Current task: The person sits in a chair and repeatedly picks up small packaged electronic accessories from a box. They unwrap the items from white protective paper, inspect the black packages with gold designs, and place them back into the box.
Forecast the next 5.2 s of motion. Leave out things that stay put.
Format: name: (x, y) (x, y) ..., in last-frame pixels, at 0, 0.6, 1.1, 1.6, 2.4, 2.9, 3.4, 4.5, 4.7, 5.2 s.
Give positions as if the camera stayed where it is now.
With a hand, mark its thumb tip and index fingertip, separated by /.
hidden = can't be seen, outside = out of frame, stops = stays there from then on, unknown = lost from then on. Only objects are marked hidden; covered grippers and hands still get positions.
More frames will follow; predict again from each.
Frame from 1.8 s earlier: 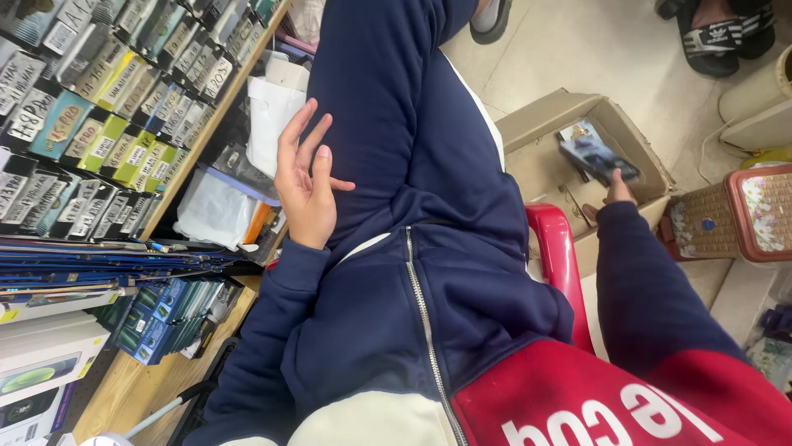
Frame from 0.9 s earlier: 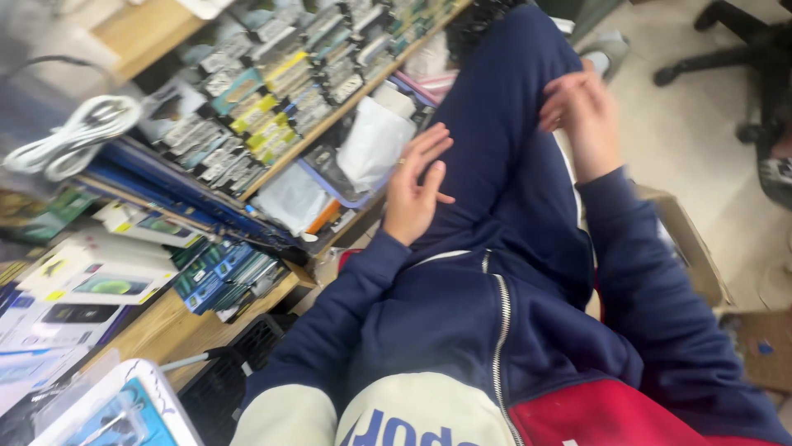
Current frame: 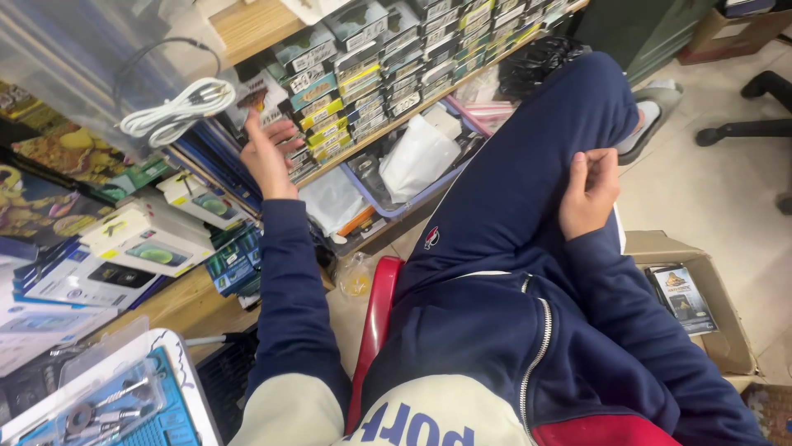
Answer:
black and silver anti-static screen protector box: (257, 102) (293, 121) (498, 118) (549, 168) (557, 169) (555, 167) stops
left hand: (252, 112)/(290, 126) (291, 158)/(322, 166) (471, 169)/(487, 192) (526, 216)/(503, 237) (523, 223)/(504, 228) (511, 216)/(503, 225) (510, 222)/(503, 226) (506, 224)/(502, 220) (506, 224)/(504, 219) (500, 224)/(499, 217)
right hand: (584, 152)/(582, 160) (583, 153)/(578, 160) (582, 152)/(574, 161) (585, 161)/(567, 157) (569, 162)/(563, 154) stops

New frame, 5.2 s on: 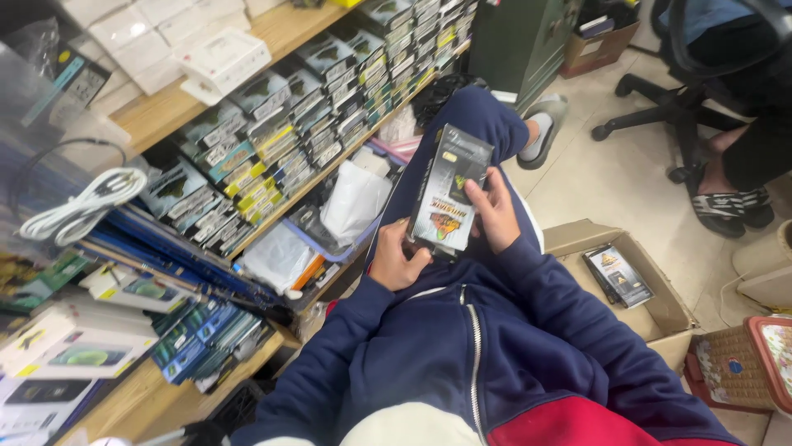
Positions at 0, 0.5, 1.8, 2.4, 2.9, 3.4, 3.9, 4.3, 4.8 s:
black and silver anti-static screen protector box: (452, 190) (452, 190) (452, 189) (458, 179) (486, 163) (489, 163) (528, 147) (548, 153) (534, 158)
stack of white paper sleeves: hidden hidden hidden hidden (427, 228) (441, 233) (447, 217) (455, 218) (462, 247)
left hand: (427, 247)/(425, 241) (434, 244)/(431, 242) (435, 247)/(426, 248) (437, 237)/(427, 236) (437, 228)/(430, 216) (435, 228)/(431, 222) (427, 227)/(421, 225) (432, 234)/(420, 233) (441, 257)/(425, 248)
right hand: (469, 184)/(471, 175) (470, 180)/(470, 174) (473, 178)/(469, 172) (481, 171)/(484, 162) (507, 170)/(521, 157) (512, 173)/(522, 160) (558, 158)/(555, 161) (570, 153)/(555, 156) (555, 152)/(521, 154)

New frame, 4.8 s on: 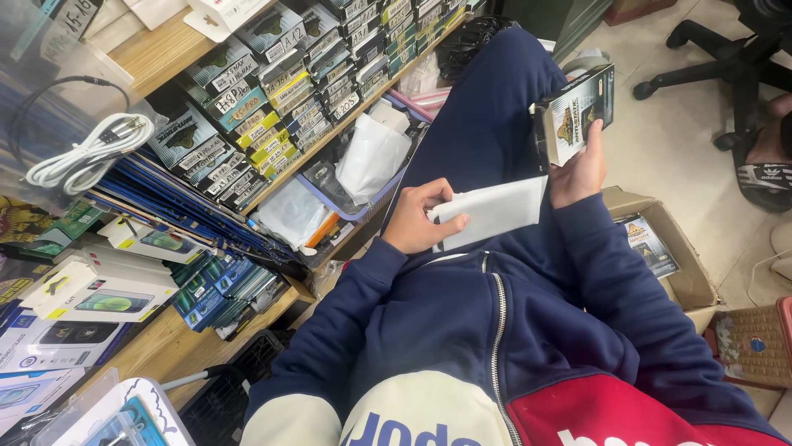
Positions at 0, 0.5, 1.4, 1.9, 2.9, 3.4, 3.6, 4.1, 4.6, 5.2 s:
black and silver anti-static screen protector box: (578, 114) (537, 127) (621, 293) (621, 300) hidden hidden hidden hidden hidden hidden
stack of white paper sleeves: (488, 212) (487, 218) (485, 216) (482, 214) (483, 217) (474, 184) (438, 175) (447, 203) stops
single white paper sleeve: hidden hidden hidden hidden hidden hidden hidden (451, 207) (473, 201) (499, 183)
black screen protector with gold design: hidden hidden hidden hidden hidden hidden hidden hidden (473, 195) (503, 177)
left hand: (464, 221)/(447, 211) (468, 222)/(472, 201) (470, 217)/(474, 203) (468, 215)/(471, 201) (466, 218)/(468, 201) (412, 174)/(450, 165) (456, 203)/(446, 153) (457, 206)/(463, 187) (453, 190)/(463, 197) (456, 195)/(429, 138)
right hand: (604, 107)/(561, 109) (561, 121)/(527, 121) (624, 298)/(626, 306) (586, 288)/(600, 288) (565, 155)/(558, 144) (511, 167)/(501, 171) (478, 184)/(476, 188) (468, 171)/(486, 145) (494, 161)/(495, 162) (549, 141)/(545, 141)

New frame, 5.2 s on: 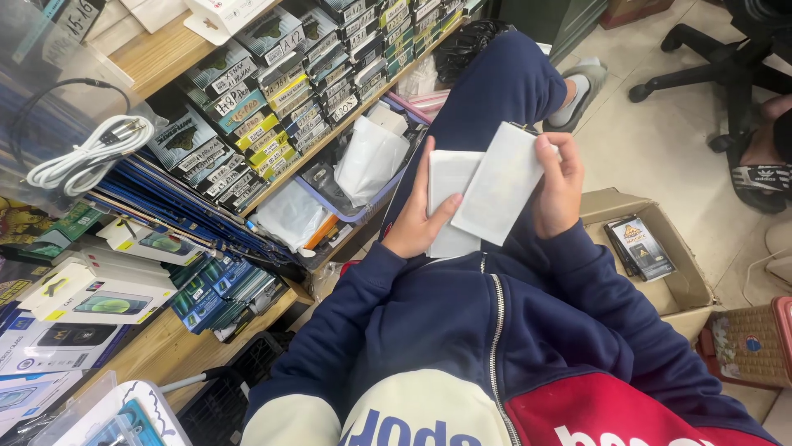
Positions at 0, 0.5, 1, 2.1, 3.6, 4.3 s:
single white paper sleeve: (499, 183) (481, 193) (480, 199) (463, 186) stops
black screen protector with gold design: (502, 177) (487, 186) (504, 166) (490, 161) stops
left hand: (457, 194)/(430, 138) (471, 214)/(459, 156) (477, 213)/(474, 197) (466, 199)/(451, 224) (456, 191)/(450, 215) (458, 195)/(451, 216)
right hand: (547, 141)/(543, 141) (520, 154)/(519, 151) (549, 140)/(544, 136) (518, 151)/(547, 114) (490, 185)/(467, 159) (468, 217)/(448, 185)

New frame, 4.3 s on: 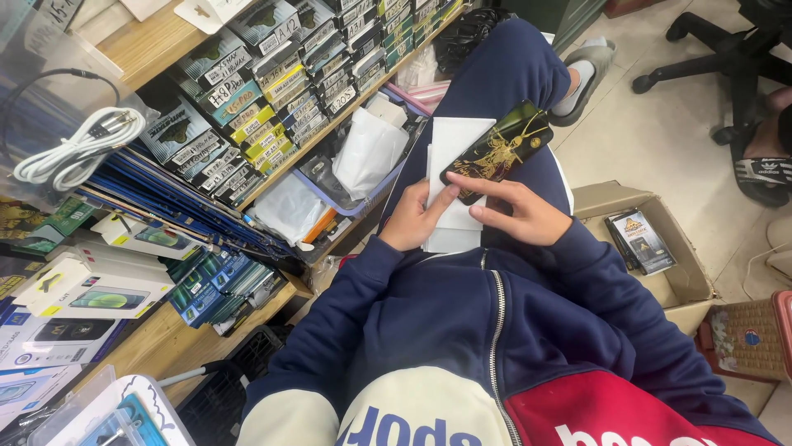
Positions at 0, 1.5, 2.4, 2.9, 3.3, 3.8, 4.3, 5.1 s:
single white paper sleeve: (462, 173) (445, 161) (453, 170) (455, 170) (455, 171) (456, 170) (455, 170) (459, 201)
black screen protector with gold design: (496, 152) (483, 136) (490, 149) (494, 151) (493, 151) (496, 150) (497, 151) (501, 177)
left hand: (459, 188)/(452, 209) (447, 171)/(449, 197) (455, 181)/(453, 202) stops
right hand: (470, 210)/(450, 178) (496, 172)/(492, 125) (519, 153)/(542, 105) (467, 201)/(449, 176) (516, 157)/(540, 107) (470, 204)/(455, 178) (520, 147)/(575, 90) (485, 183)/(495, 162)

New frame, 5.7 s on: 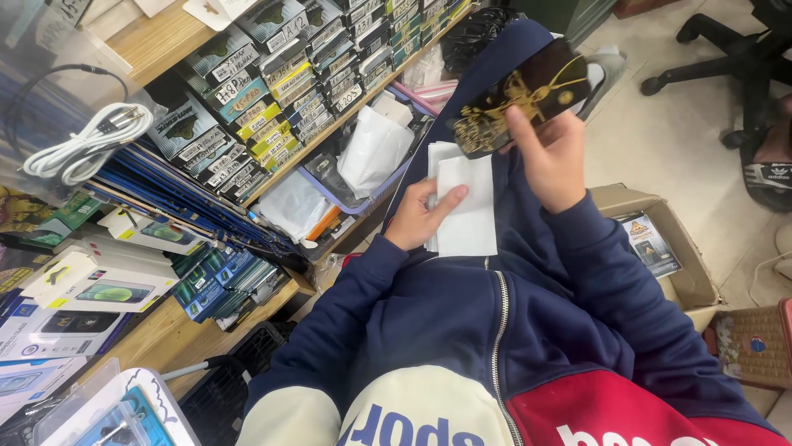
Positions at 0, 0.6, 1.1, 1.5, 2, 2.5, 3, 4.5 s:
single white paper sleeve: (467, 206) (471, 206) (471, 204) (478, 191) (498, 173) (674, 185) (628, 308) hidden
black screen protector with gold design: (520, 99) (494, 135) (478, 178) (478, 191) (498, 173) (674, 185) hidden hidden
left hand: (468, 189)/(463, 205) (467, 190)/(472, 189) (464, 189)/(471, 184) (463, 193)/(470, 189) (467, 191)/(473, 184) (465, 187)/(477, 192) (466, 188)/(480, 189) (468, 194)/(484, 195)
right hand: (504, 112)/(507, 110) (482, 136)/(486, 146) (484, 165)/(483, 120) (486, 161)/(489, 130) (491, 175)/(499, 159) (690, 175)/(694, 169) (623, 306)/(635, 311) (635, 192)/(631, 189)

